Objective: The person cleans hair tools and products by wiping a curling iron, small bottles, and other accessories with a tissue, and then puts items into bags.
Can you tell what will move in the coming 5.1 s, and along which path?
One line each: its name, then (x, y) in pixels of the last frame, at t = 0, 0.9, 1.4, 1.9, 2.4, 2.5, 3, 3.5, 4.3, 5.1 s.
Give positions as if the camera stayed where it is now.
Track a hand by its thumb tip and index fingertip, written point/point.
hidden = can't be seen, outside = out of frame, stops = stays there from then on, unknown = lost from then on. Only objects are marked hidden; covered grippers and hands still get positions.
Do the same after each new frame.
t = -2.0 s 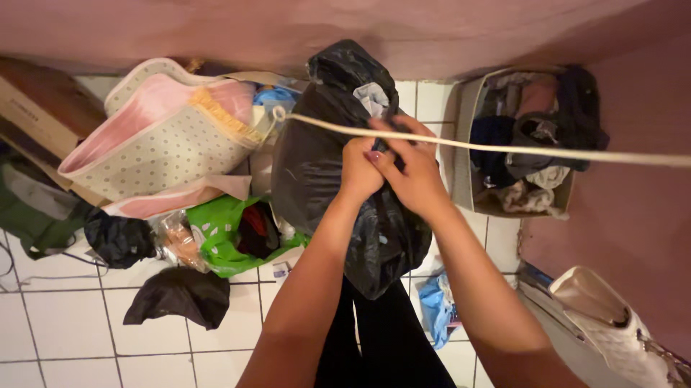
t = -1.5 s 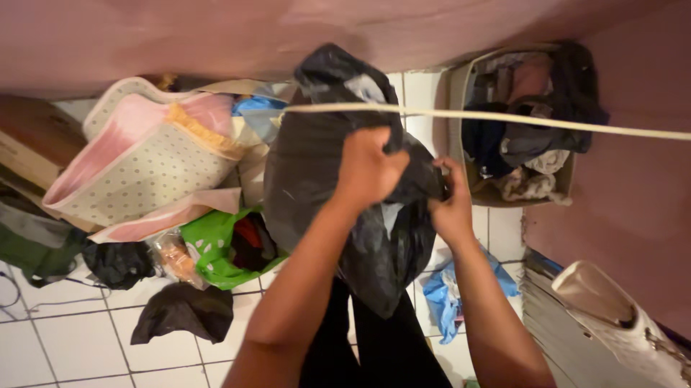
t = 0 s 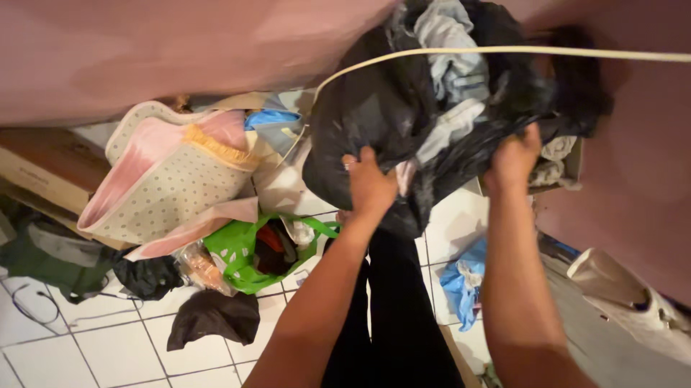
large black garbage bag of clothes: (421, 113) (442, 130) (432, 86) stops
left hand: (394, 171)/(371, 153) (413, 198)/(378, 181) (370, 277)/(370, 276) (348, 332)/(355, 327) (325, 379)/(331, 376) (322, 379)/(328, 377) (326, 375)/(332, 371) outside/(304, 377) outside/(275, 384) (291, 361)/(296, 359)
right hand: (502, 127)/(508, 111) (463, 185)/(483, 164) (374, 296)/(372, 283) (370, 329)/(372, 314) (359, 355)/(361, 347) (351, 358)/(352, 351) (351, 349)/(349, 345) outside (312, 372)/(309, 360) (331, 327)/(331, 325)

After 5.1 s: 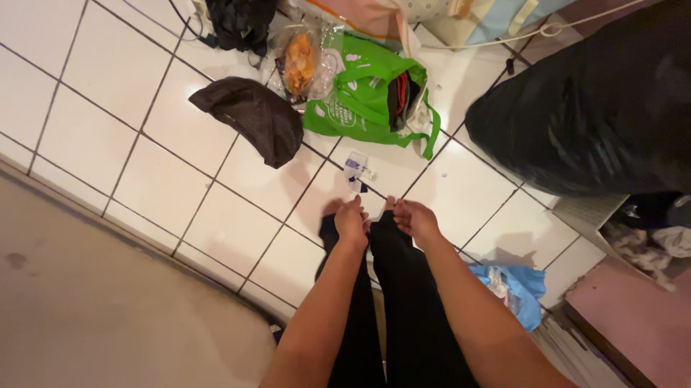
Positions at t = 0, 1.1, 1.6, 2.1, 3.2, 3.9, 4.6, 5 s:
green tote bag of clothes: (373, 95) (370, 97) (373, 99) (401, 108) (383, 117) (385, 117) (358, 110) (333, 119)
white item in a clear plastic bag: (418, 116) (418, 116) (413, 115) (437, 124) (415, 121) (479, 137) (434, 117) (429, 129)
clear bag of orange chips: (299, 63) (299, 63) (299, 63) (301, 73) (279, 94) stops
left hand: (358, 195)/(360, 199) (381, 113)/(386, 88) (350, 101)/(358, 77) (359, 107)/(369, 83) (356, 111)/(355, 91) (351, 113)/(350, 93) (338, 109)/(332, 85) (356, 119)/(350, 107)
right hand: (406, 204)/(401, 204) (418, 102)/(437, 99) (425, 101)/(417, 99) (452, 110)/(448, 107) (419, 122)/(424, 105) (442, 121)/(448, 112) (441, 114)/(442, 104) (431, 122)/(428, 110)

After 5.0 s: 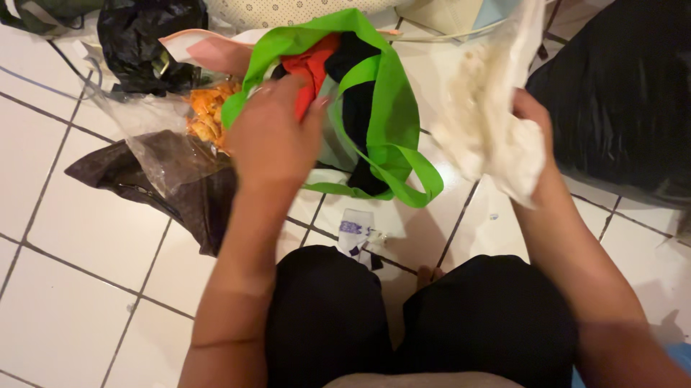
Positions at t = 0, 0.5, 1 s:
white item in a clear plastic bag: (491, 108) (384, 67) (360, 90)
left hand: (331, 112)/(313, 90) (369, 116)/(310, 53) (304, 90)/(317, 83)
right hand: (493, 89)/(474, 76) (406, 47)/(415, 18) (396, 113)/(387, 74)

